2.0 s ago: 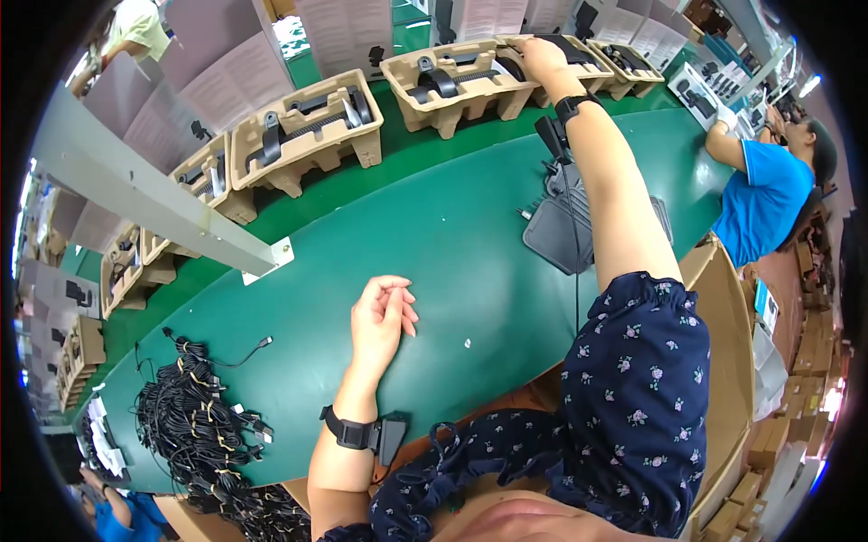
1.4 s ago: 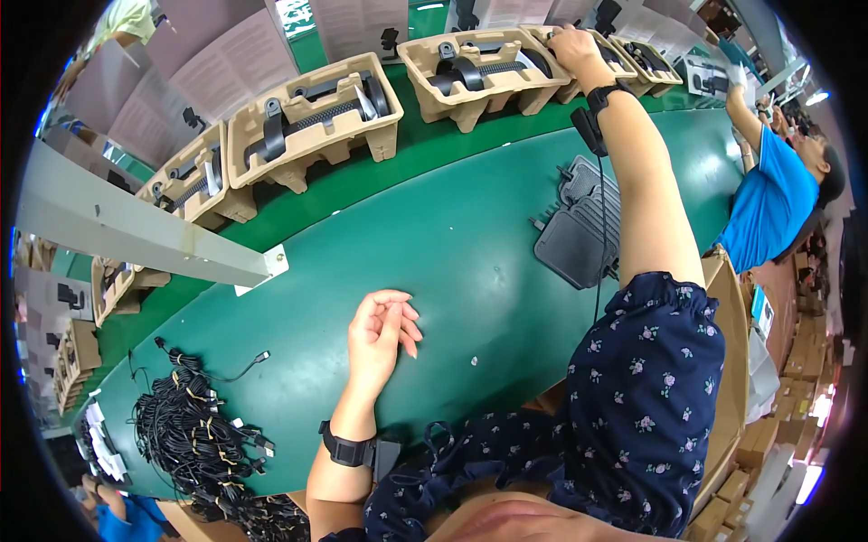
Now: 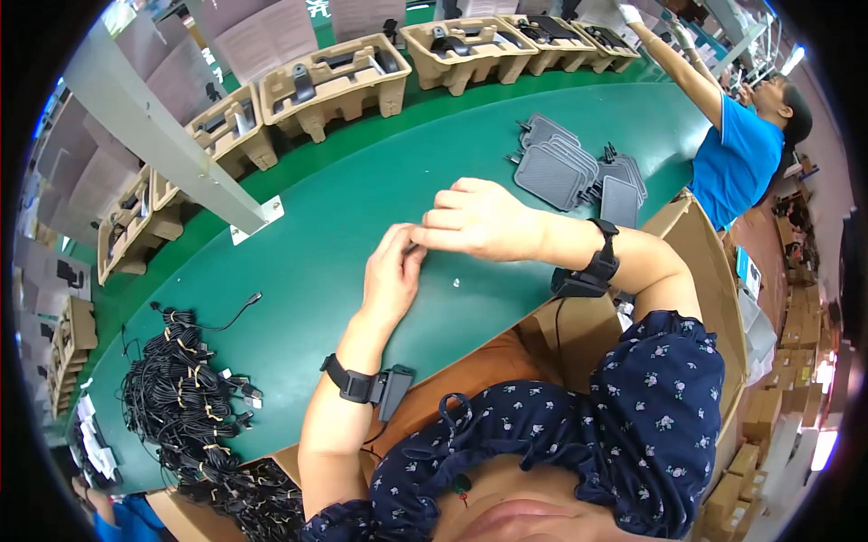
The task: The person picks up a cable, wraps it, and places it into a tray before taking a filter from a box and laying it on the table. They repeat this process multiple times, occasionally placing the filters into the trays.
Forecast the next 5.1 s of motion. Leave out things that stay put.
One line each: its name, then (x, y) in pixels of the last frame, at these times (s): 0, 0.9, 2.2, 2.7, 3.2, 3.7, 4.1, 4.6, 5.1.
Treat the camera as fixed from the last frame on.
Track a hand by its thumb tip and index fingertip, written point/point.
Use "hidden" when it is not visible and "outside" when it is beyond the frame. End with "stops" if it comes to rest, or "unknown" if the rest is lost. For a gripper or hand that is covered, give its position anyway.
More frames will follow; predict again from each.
dark square filter pad: hidden (524, 9) (513, 37) stops
coiled black cable: hidden hidden (176, 326) (201, 282) (334, 220) (442, 61) (483, 31) (462, 38) (472, 39)
left hand: (428, 246)/(422, 229) (401, 271)/(407, 261) (447, 259)/(447, 245) (418, 255)/(420, 242) (326, 241)/(335, 240) (357, 265)/(359, 250) (349, 277)/(354, 259) (338, 281)/(344, 264) (327, 289)/(334, 271)
right hand: (452, 233)/(423, 224) outside (180, 327)/(189, 300) (216, 281)/(216, 277) (345, 227)/(344, 217) (441, 72)/(450, 63) (484, 33)/(495, 35) (462, 41)/(471, 38) (475, 43)/(476, 40)

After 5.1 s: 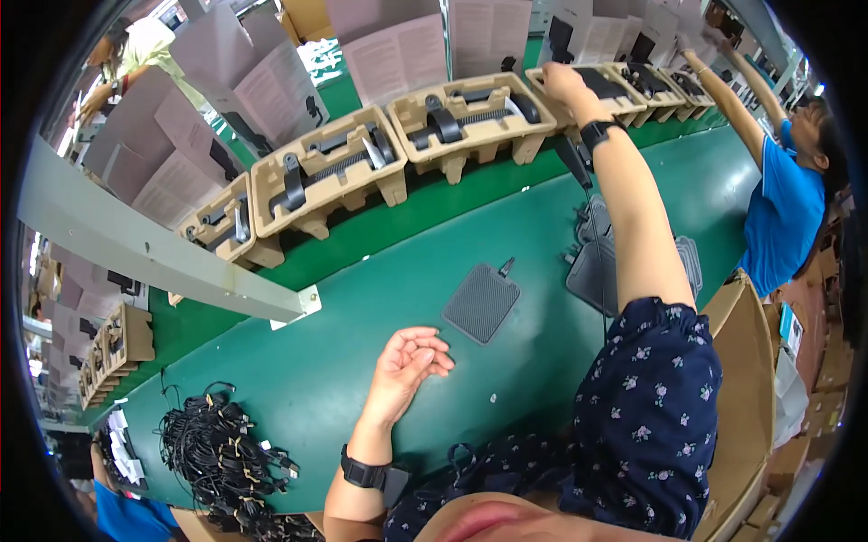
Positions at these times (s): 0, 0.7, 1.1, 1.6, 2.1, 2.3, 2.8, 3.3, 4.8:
dark square filter pad: (480, 302) (480, 302) (447, 293) (495, 79) (475, 90) (475, 91) (478, 106) stops
coiled black cable: (545, 73) (563, 87) (563, 87) (563, 87) (563, 87) (563, 87) (557, 83) (534, 75) hidden
left hand: (432, 350)/(437, 331) (419, 335)/(423, 319) (416, 326)/(420, 313) (403, 336)/(408, 324) (395, 347)/(400, 331) unknown
right hand: (547, 77)/(546, 73) (468, 306)/(421, 266) (458, 317)/(435, 291) (514, 57)/(516, 43) (493, 69)/(497, 69) (490, 77)/(498, 69) (562, 85)/(566, 81) (543, 81)/(543, 77) (218, 428)/(232, 411)

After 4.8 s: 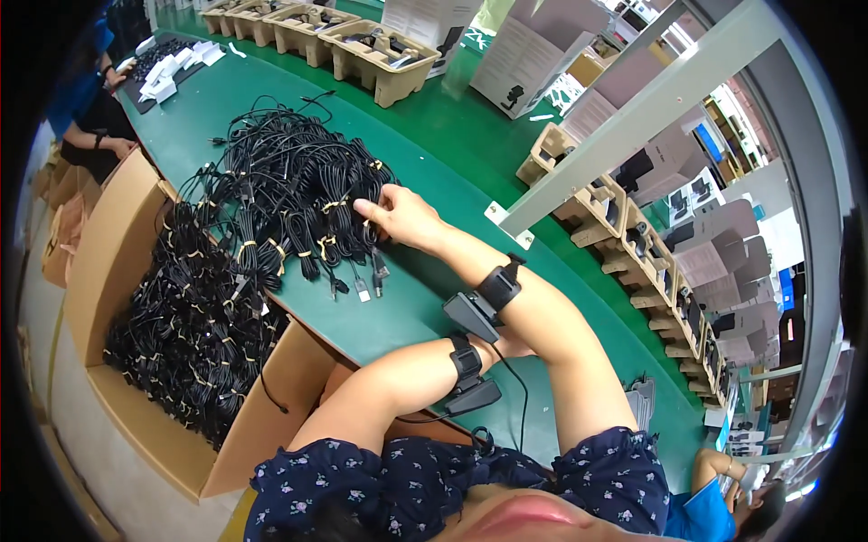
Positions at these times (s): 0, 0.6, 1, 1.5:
coiled black cable: (372, 217) (611, 282) (593, 321) (582, 321)
left hand: (556, 347)/(566, 336) (569, 339)/(573, 328) (566, 319)/(570, 302) (565, 319)/(567, 332)
right hand: (364, 206)/(382, 216) (611, 277)/(605, 275) (601, 327)/(599, 320) (589, 320)/(598, 305)

